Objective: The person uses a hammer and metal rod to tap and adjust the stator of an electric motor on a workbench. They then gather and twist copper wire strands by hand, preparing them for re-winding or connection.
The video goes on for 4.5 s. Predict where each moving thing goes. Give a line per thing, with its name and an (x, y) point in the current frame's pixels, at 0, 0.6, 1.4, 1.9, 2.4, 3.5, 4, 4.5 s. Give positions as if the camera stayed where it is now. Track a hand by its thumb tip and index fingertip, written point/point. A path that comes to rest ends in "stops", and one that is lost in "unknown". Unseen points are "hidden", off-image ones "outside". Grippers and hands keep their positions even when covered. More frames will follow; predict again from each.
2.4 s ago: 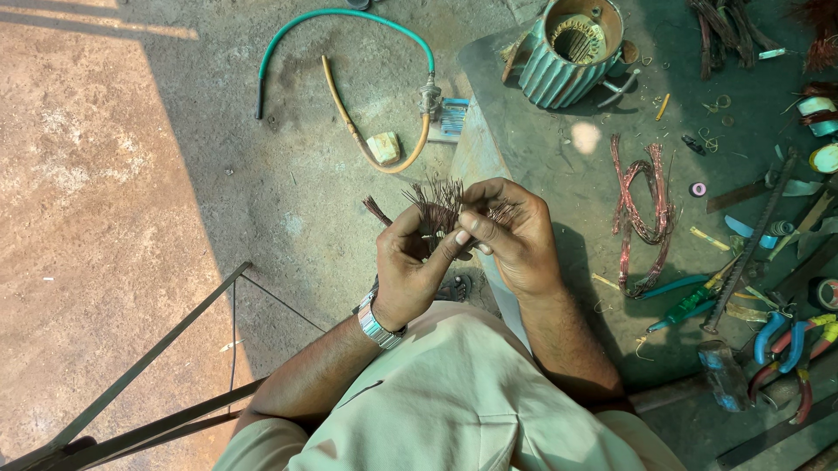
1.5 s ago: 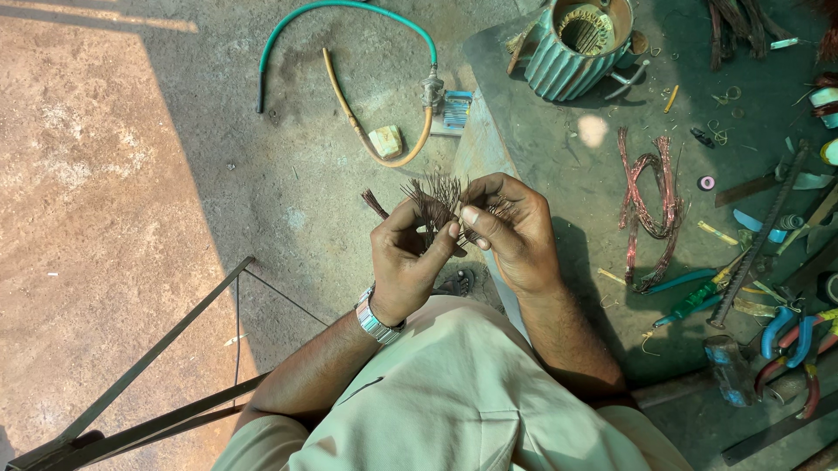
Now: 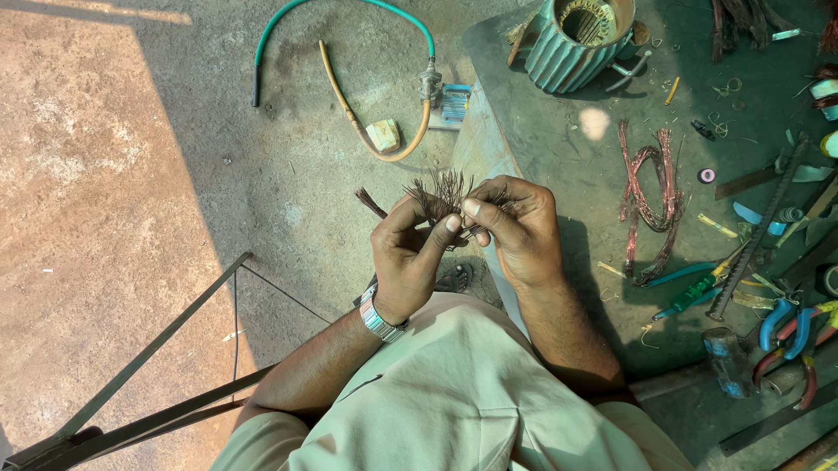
frayed copper wire bundle: (441, 205) (435, 199) (432, 195) (428, 195) (426, 198) (437, 201) (442, 199) (444, 196)
left hand: (456, 220)/(455, 218) (442, 209)/(447, 212) (442, 209)/(445, 209) (441, 210)/(444, 206) (436, 210)/(436, 204) (453, 212)/(447, 214) stops
right hand: (474, 205)/(473, 207) (492, 200)/(486, 192) (483, 189)/(478, 190) (475, 190)/(476, 178) (479, 186)/(474, 187) (473, 193)/(479, 187) (475, 186)/(472, 181) (473, 191)/(482, 184)

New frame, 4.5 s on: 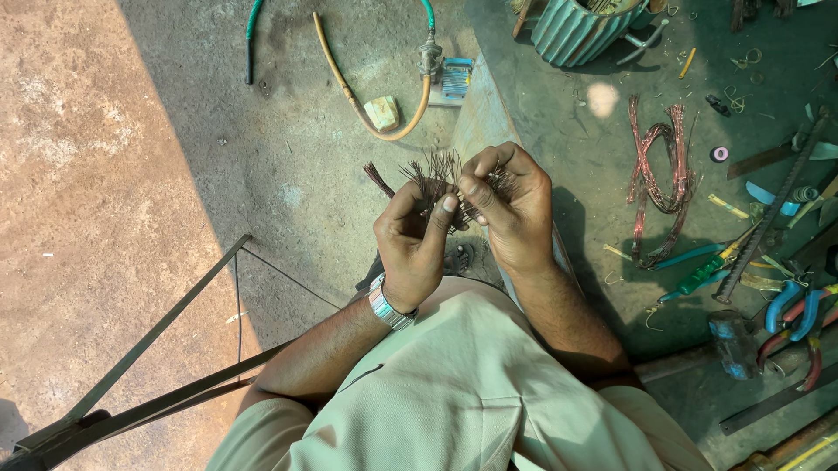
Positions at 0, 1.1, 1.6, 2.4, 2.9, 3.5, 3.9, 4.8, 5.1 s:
right hand: (469, 181)/(478, 173) (469, 180)/(470, 166) (475, 176)/(474, 176) (471, 176)/(468, 178) (477, 170)/(473, 176) (464, 183)/(463, 178) (468, 184)/(469, 165) (472, 180)/(473, 178) (463, 184)/(461, 160)

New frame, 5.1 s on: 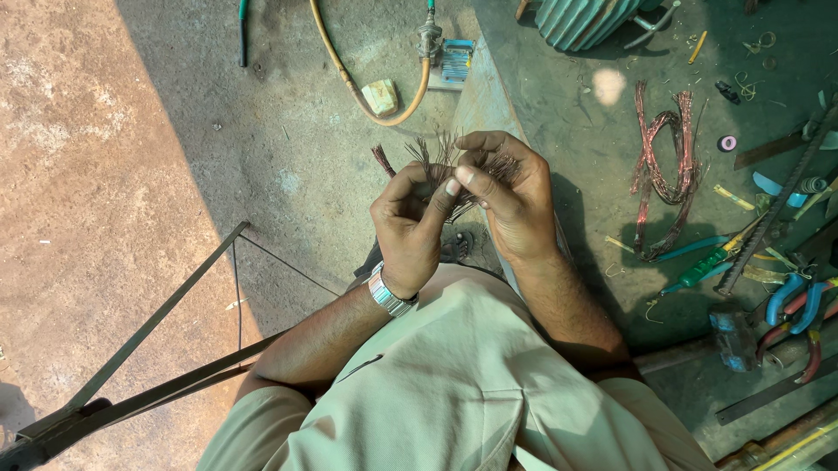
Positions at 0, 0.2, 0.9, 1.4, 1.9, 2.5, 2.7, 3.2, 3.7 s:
right hand: (467, 173)/(466, 148) (464, 172)/(459, 164) (475, 165)/(475, 168) (469, 171)/(462, 162) (472, 164)/(477, 169) (473, 157)/(470, 153) (476, 155)/(473, 153) (462, 165)/(466, 159) (464, 161)/(469, 157)

